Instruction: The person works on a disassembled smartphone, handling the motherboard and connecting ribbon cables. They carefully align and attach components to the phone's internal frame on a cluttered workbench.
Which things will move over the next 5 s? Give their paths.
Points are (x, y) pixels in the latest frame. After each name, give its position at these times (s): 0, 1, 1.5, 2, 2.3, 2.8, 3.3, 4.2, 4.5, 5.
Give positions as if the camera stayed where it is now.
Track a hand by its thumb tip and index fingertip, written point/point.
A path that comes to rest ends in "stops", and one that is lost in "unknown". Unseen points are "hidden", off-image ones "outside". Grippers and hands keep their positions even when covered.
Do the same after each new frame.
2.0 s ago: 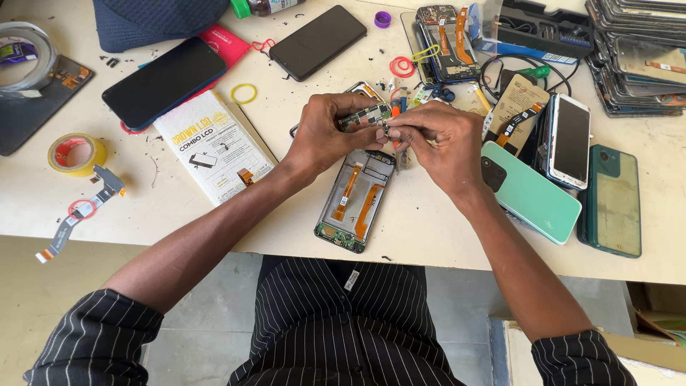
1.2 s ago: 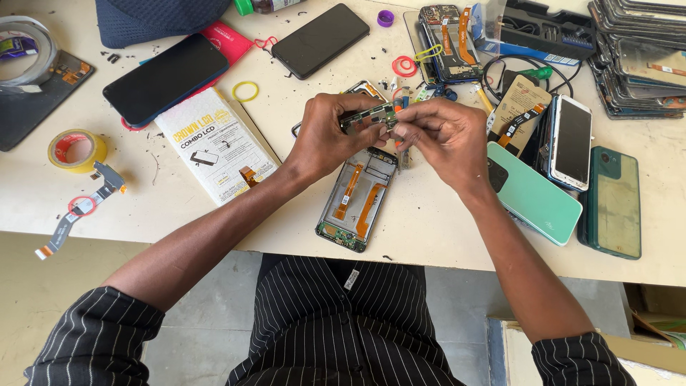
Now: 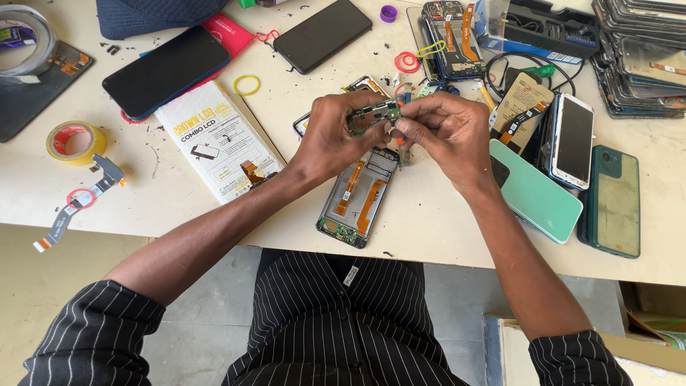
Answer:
green smartphone motherboard: (374, 114) (389, 115) (403, 116) (419, 125) (419, 126) (419, 126) (417, 124) (421, 125) (418, 120) (415, 117)
left hand: (391, 128)/(392, 106) (384, 111)/(384, 105) (392, 117)/(391, 108) (394, 125)/(402, 112) (393, 127)/(401, 117) (394, 126)/(399, 119) (393, 125)/(399, 117) (393, 125)/(399, 120) (393, 122)/(399, 117) (395, 127)/(399, 109)
right hand: (403, 122)/(403, 110) (397, 123)/(401, 109) (406, 122)/(411, 113) (408, 123)/(419, 117) (409, 124)/(421, 117) (409, 129)/(418, 116) (407, 127)/(417, 116) (409, 124)/(418, 117) (412, 121)/(417, 113) (410, 122)/(422, 101)

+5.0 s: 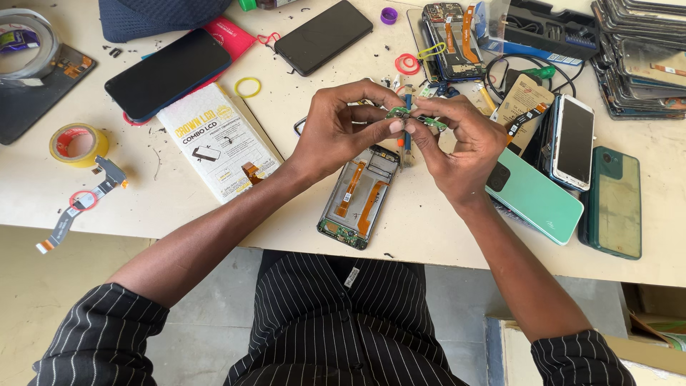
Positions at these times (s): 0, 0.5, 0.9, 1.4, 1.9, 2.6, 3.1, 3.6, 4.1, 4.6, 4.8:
left hand: (396, 127)/(400, 110) (393, 127)/(396, 112) (391, 128)/(397, 114) (392, 128)/(400, 120) (393, 127)/(399, 124) (394, 126)/(402, 122) (394, 124)/(399, 120) (394, 121)/(400, 117) (391, 124)/(399, 116) (397, 133)/(405, 120) (394, 128)/(406, 114)
right hand: (411, 122)/(423, 101) (406, 124)/(421, 113) stops

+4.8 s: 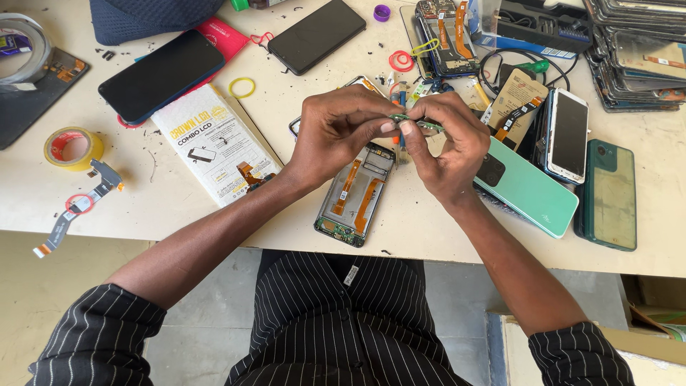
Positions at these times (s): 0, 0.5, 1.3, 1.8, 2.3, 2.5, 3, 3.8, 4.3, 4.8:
green smartphone motherboard: (418, 123) (394, 122) (377, 122) (380, 111) (375, 102) (371, 105) (371, 105) (366, 115) (367, 120) (366, 121)
left hand: (388, 128)/(399, 113) (393, 137)/(393, 86) (383, 112)/(395, 89) (387, 127)/(392, 81) (382, 122)/(382, 73) (379, 124)/(378, 85) (381, 124)/(381, 83) (383, 123)/(388, 97) (385, 125)/(391, 107) (386, 125)/(390, 107)
right hand: (407, 121)/(413, 111) (401, 120)/(407, 99) (395, 117)/(395, 101) (397, 116)/(401, 100) (400, 121)/(402, 115) (402, 122)/(404, 116) (401, 121)/(405, 113) (396, 128)/(396, 121) stops

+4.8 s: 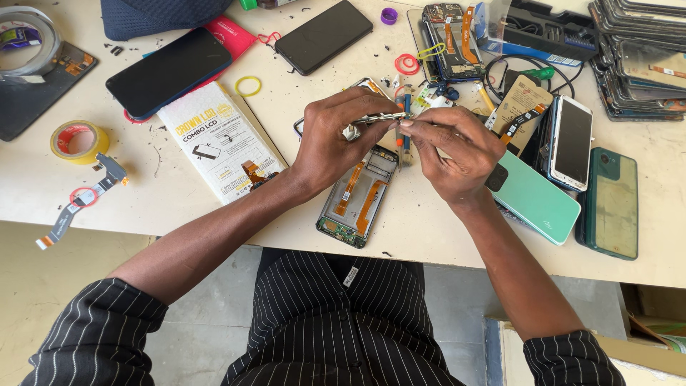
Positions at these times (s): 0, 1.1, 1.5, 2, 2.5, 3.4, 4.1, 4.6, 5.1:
right hand: (407, 129)/(407, 122) (406, 130)/(406, 126) (405, 129)/(406, 127) (401, 127)/(405, 119) (403, 128)/(403, 117) (411, 116)/(411, 110) (398, 124)/(400, 112) (398, 129)/(397, 116) (406, 124)/(402, 115)

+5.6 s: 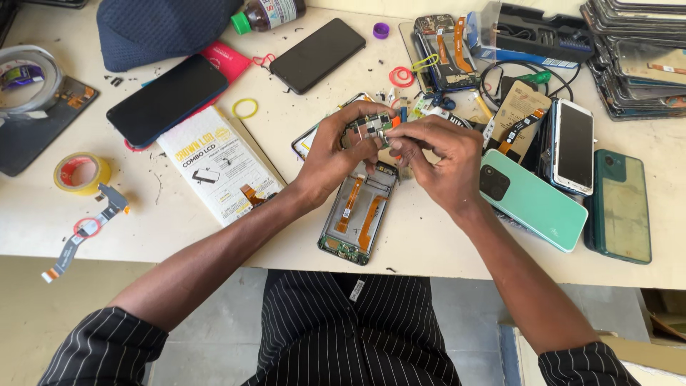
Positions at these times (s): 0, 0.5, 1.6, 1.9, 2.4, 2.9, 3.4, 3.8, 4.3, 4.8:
green smartphone motherboard: (368, 129) (366, 128) (364, 134) (363, 133) (371, 135) (369, 132) (372, 130) (378, 128) (377, 141) (374, 141)
left hand: (376, 144)/(393, 111) (378, 147)/(389, 117) (372, 141)/(390, 119) (376, 148)/(388, 119) (375, 127)/(395, 111) (364, 127)/(386, 115) (372, 129)/(387, 106) (399, 148)/(392, 106) (355, 140)/(386, 122) (349, 140)/(384, 124)
right hand: (399, 138)/(392, 128) (393, 142)/(389, 131) (396, 140)/(389, 134) (392, 145)/(388, 134) (398, 137)/(394, 127) (381, 152)/(384, 132) (393, 141)/(393, 133) (403, 137)/(404, 120) (394, 142)/(397, 129) (392, 145)/(395, 134)

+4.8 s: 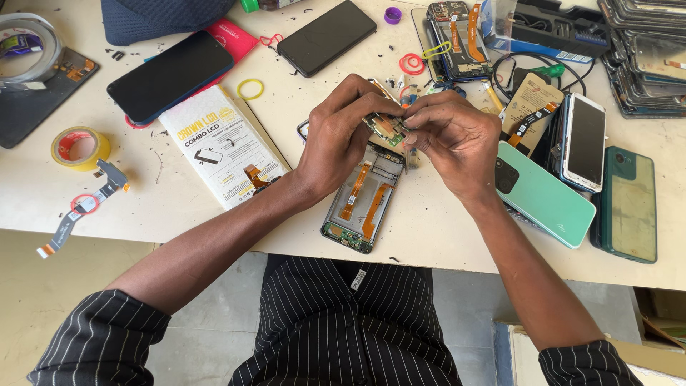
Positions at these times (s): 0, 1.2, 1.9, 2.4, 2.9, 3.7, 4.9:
green smartphone motherboard: (386, 128) (386, 137) (388, 135) (390, 125) (389, 95) (389, 107) (396, 112)
left hand: (361, 125)/(398, 110) (358, 127)/(396, 114) (358, 127)/(396, 115) (382, 133)/(384, 120) (392, 118)/(380, 120) (385, 121)/(384, 132) (390, 133)/(383, 134)
right hand: (405, 133)/(408, 121) (410, 135)/(410, 125) (411, 135)/(410, 126) (408, 131)/(408, 119) (411, 121)/(403, 113) (418, 121)/(406, 117) (403, 139)/(402, 135)

